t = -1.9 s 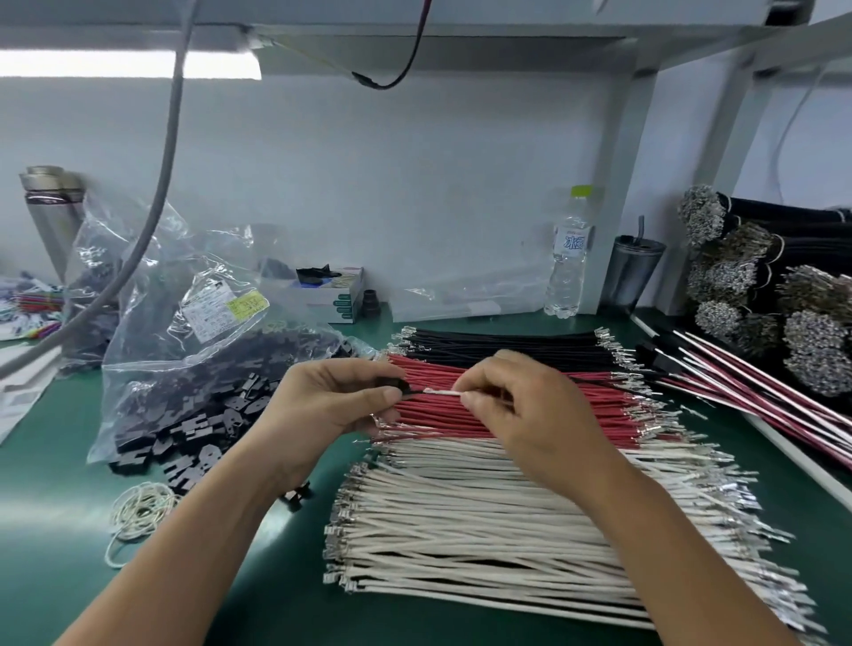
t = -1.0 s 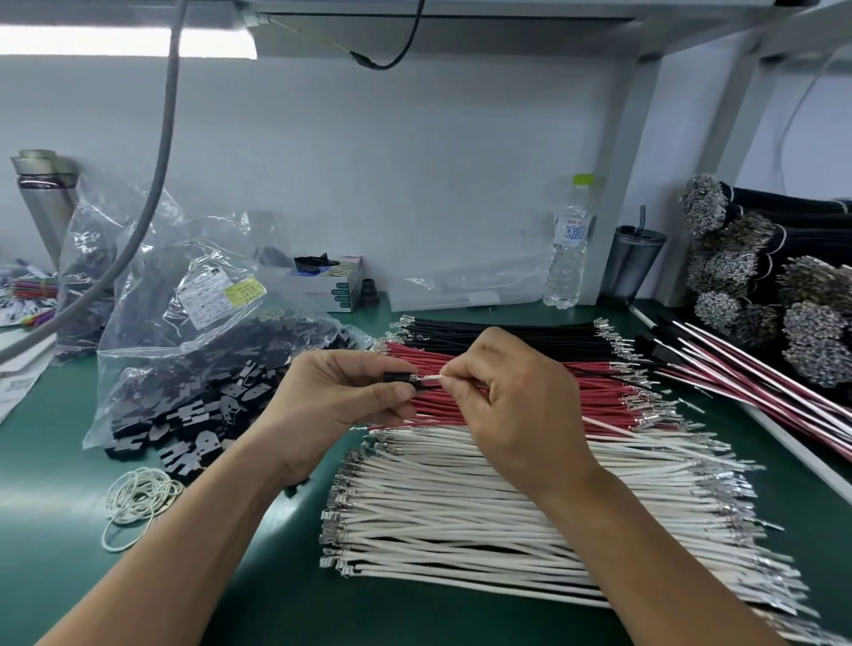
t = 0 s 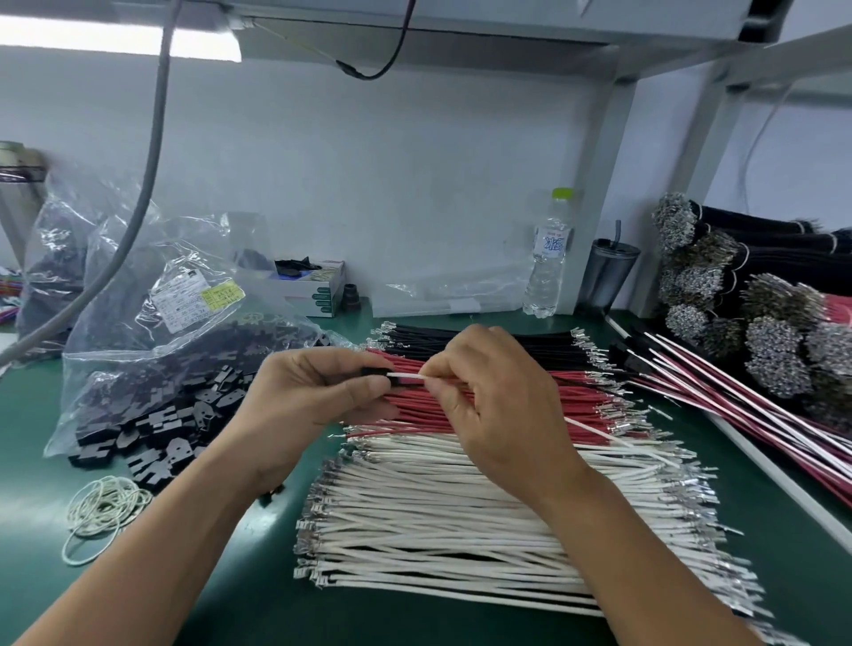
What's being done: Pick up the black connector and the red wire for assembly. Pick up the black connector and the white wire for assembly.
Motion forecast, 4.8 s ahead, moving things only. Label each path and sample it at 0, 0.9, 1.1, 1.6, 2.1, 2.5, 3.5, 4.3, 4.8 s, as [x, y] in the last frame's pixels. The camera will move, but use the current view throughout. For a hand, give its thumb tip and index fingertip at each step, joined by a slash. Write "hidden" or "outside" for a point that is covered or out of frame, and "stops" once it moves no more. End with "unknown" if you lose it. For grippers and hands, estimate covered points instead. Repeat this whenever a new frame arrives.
white wire: [575, 424] [720, 379] hidden hidden hidden hidden hidden hidden hidden
black connector: hidden hidden [280, 383] [313, 352] [390, 386] [386, 388] [392, 387] [338, 343] [321, 346]
black wire: [543, 379] [543, 379] [543, 379] [565, 379] [589, 420] [585, 427] [573, 435] [473, 341] [483, 355]
left hand: [380, 389]/[388, 368] [298, 418]/[275, 415] [294, 399]/[297, 394] [324, 363]/[326, 341] [393, 403]/[396, 379] [396, 406]/[396, 378] [399, 399]/[401, 380] [333, 346]/[335, 333] [316, 346]/[324, 335]
right hand: [426, 377]/[428, 373] [758, 419]/[756, 417] [680, 365]/[677, 352] [458, 333]/[452, 341] [441, 376]/[437, 372] [437, 385]/[434, 390] [415, 380]/[422, 386] [413, 371]/[402, 371] [412, 384]/[397, 379]

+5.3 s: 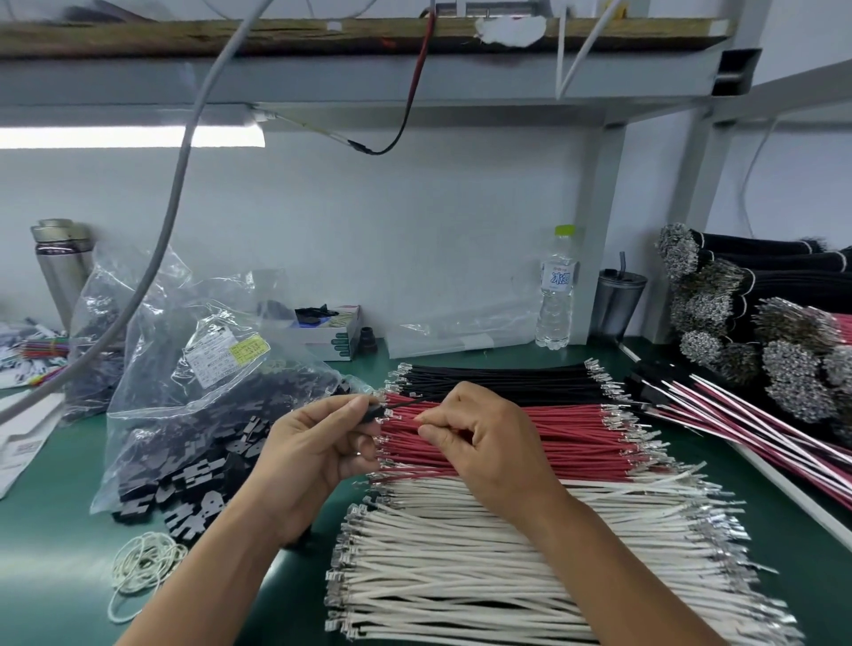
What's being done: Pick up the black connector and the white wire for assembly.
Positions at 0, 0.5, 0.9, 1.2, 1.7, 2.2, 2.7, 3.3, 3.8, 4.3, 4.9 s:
black connector: [371, 412] [384, 424] [385, 418] [381, 431] [371, 421] [367, 417] [370, 422] [370, 432] [337, 394] [625, 257] [645, 373]
black wire: [517, 378] [540, 356] [559, 450] [535, 438] [497, 419] hidden hidden hidden hidden [721, 277] hidden
red wire: [415, 424] [418, 428] [413, 423] [408, 435] [505, 440] hidden hidden hidden [445, 420] [721, 276] hidden
white wire: hidden hidden hidden hidden [547, 483] [425, 427] [571, 470] [556, 476] [451, 413] [728, 273] [738, 406]
left hand: [365, 407]/[384, 407] [379, 419]/[392, 422] [398, 435]/[398, 405] [397, 443]/[400, 428] [391, 433]/[390, 419] [382, 434]/[383, 415] [387, 443]/[390, 425] [389, 452]/[392, 434] [365, 415]/[360, 388] [298, 552]/[313, 505] [305, 531]/[317, 511]
right hand: [420, 424]/[412, 418] [429, 427]/[420, 427] [421, 421]/[420, 422] [415, 426]/[419, 432] [400, 501]/[400, 502] [435, 424]/[431, 431] [424, 418]/[433, 430] [412, 424]/[424, 432] [441, 412]/[438, 382] [722, 287]/[723, 297] [745, 398]/[776, 436]

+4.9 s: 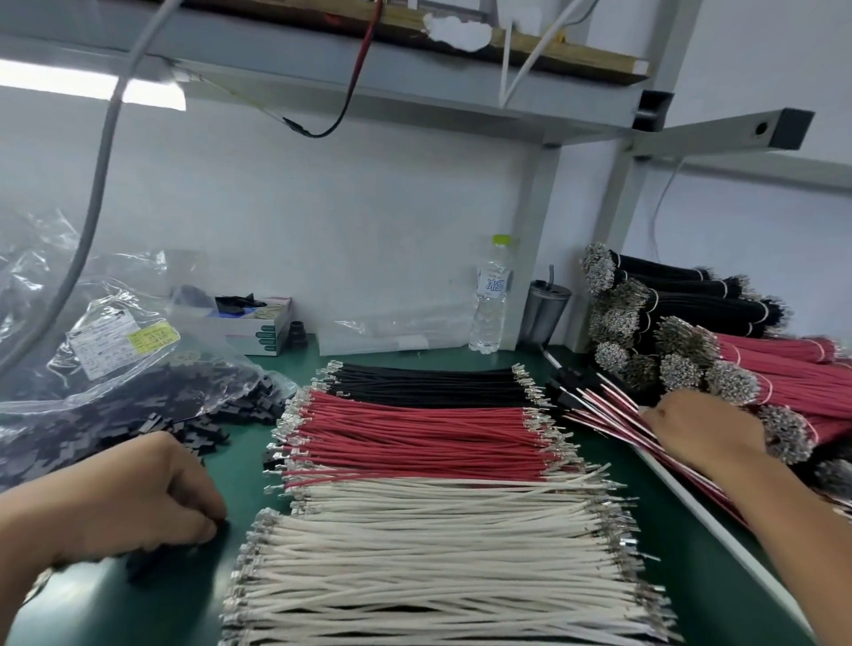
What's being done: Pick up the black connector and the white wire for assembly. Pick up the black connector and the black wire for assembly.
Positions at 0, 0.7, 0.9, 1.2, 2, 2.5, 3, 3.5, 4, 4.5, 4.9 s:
black connector: hidden [216, 475] [215, 475] [197, 417] [292, 413] [306, 430] [314, 444] [308, 436] [294, 407] [277, 398] [279, 393]
black wire: hidden hidden hidden hidden [401, 281] [501, 438] [491, 446] [482, 441] [444, 408] [409, 381] hidden
left hand: [206, 541]/[223, 518] [190, 502]/[226, 479] [202, 486]/[227, 471] [212, 429]/[235, 400] [301, 428]/[305, 403] [321, 448]/[324, 421] [327, 458]/[331, 434] [322, 452]/[327, 431] [300, 417]/[298, 401] [286, 406]/[282, 392] [268, 397]/[280, 382]
right hand: [644, 404]/[667, 437] [613, 419]/[628, 432] [477, 370]/[469, 366] [374, 392]/[370, 380] [413, 289]/[406, 277] [368, 419]/[366, 417] [352, 438]/[349, 431] [355, 430]/[353, 431] [324, 447]/[328, 442] [306, 464]/[310, 464] [339, 410]/[327, 409]

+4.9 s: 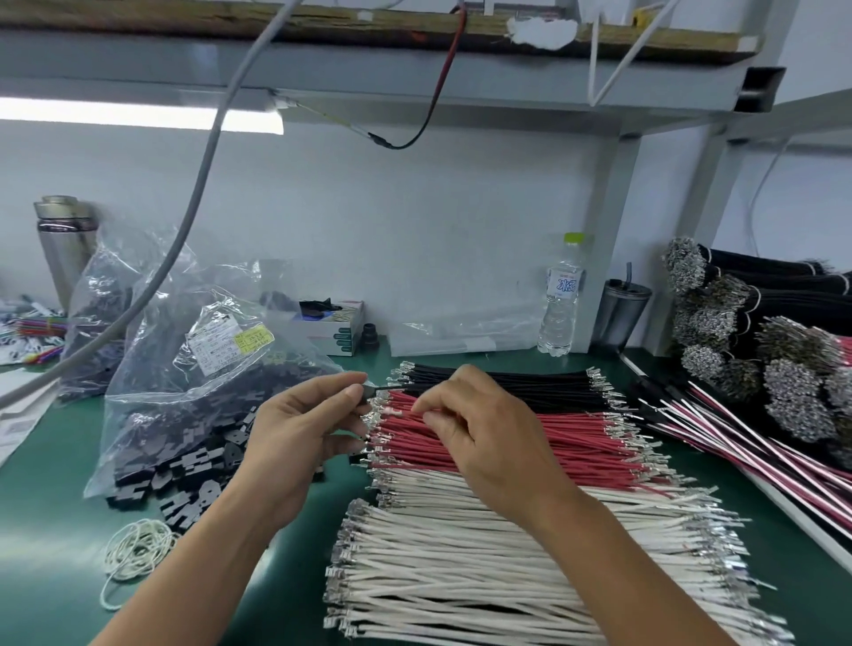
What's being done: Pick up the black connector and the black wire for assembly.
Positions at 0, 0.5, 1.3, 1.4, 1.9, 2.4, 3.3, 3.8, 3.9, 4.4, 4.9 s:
black connector: [366, 392] [387, 414] [387, 419] [388, 420] [388, 430] [386, 432] [379, 420] [382, 421] [384, 424] [388, 435] [392, 438]
red wire: [566, 469] [570, 455] [577, 465] [576, 468] [558, 470] [558, 475] [511, 443] hidden hidden hidden hidden
white wire: hidden hidden hidden hidden hidden hidden [539, 408] [589, 470] [586, 475] [428, 436] [425, 438]
left hand: [357, 395]/[366, 381] [376, 412]/[394, 407] [379, 416]/[398, 416] [381, 422]/[397, 424] [384, 416]/[406, 425] [401, 452]/[406, 430] [393, 437]/[393, 418] [398, 440]/[397, 419] [400, 442]/[400, 420] [405, 457]/[408, 432] [411, 454]/[410, 435]
right hand: [423, 409]/[412, 408] [432, 416]/[433, 412] [432, 425]/[432, 424] [435, 424]/[437, 427] [420, 426]/[424, 429] [418, 434]/[425, 439] [479, 357]/[477, 341] [436, 434]/[435, 440] [437, 433]/[438, 436] [438, 434]/[437, 440] [439, 433]/[441, 446]

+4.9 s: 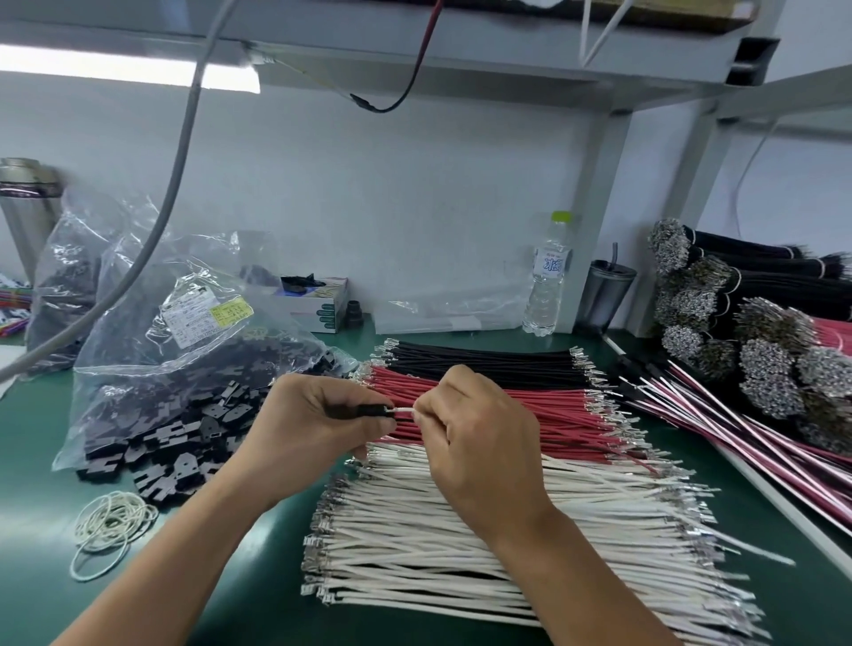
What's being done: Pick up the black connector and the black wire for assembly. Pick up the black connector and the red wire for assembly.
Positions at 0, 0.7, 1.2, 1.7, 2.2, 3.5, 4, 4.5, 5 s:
black connector: [373, 410] [373, 413] [613, 108] [632, 370] hidden hidden hidden hidden hidden
white wire: [406, 410] [401, 418] [696, 228] [724, 404] hidden hidden hidden hidden hidden
black connector: hidden hidden hidden hidden [288, 402] [351, 392] [361, 399] [359, 410] [370, 414]
black wire: hidden hidden hidden hidden hidden [467, 394] [551, 419] [548, 427] [545, 440]
left hand: [391, 426]/[391, 407] [391, 436]/[396, 415] [324, 374]/[326, 360] [312, 435]/[309, 430] [298, 402]/[312, 394] [364, 405]/[367, 385] [375, 417]/[377, 393] [376, 422]/[385, 401] [385, 426]/[394, 405]
right hand: [420, 405]/[422, 419] [412, 412]/[416, 418] [678, 238]/[669, 250] [756, 435]/[753, 429] [426, 364]/[420, 354] [415, 392]/[411, 387] [420, 396]/[413, 397] [414, 401]/[407, 407] [407, 403]/[404, 407]

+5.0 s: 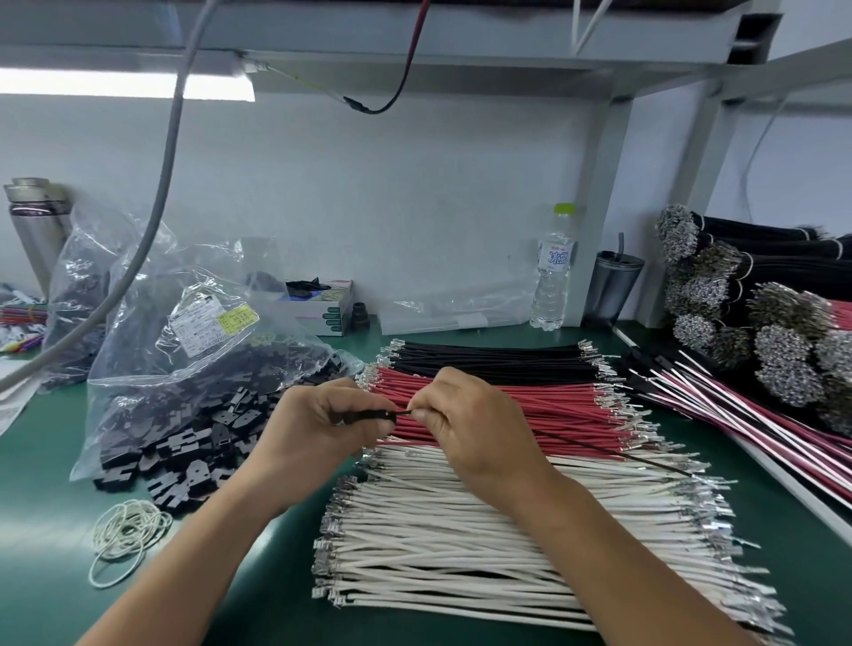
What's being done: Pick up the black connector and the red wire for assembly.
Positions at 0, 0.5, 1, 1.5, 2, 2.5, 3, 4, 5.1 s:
black connector: [375, 416] [365, 403] [333, 373] [350, 371] [374, 397] [382, 403] [381, 410] [380, 408] [388, 418]
black wire: [552, 437] [525, 416] [437, 333] [450, 355] [423, 395] [427, 403] [431, 408] hidden hidden
red wire: hidden hidden hidden [416, 395] [423, 405] [430, 412] [433, 414] [427, 413] [425, 412]
left hand: [391, 427]/[399, 406] [385, 416]/[388, 397] [349, 378]/[347, 367] [343, 374]/[357, 370] [365, 397]/[380, 389] [371, 407]/[386, 399] [380, 415]/[386, 403] [377, 408]/[386, 402] [381, 421]/[392, 413]
right hand: [413, 404]/[410, 407] [399, 395]/[402, 400] [404, 393]/[402, 377] [433, 391]/[421, 394] [433, 398]/[435, 407] [437, 403]/[441, 420] [437, 409]/[441, 424] [434, 407]/[440, 423] [436, 401]/[440, 417]

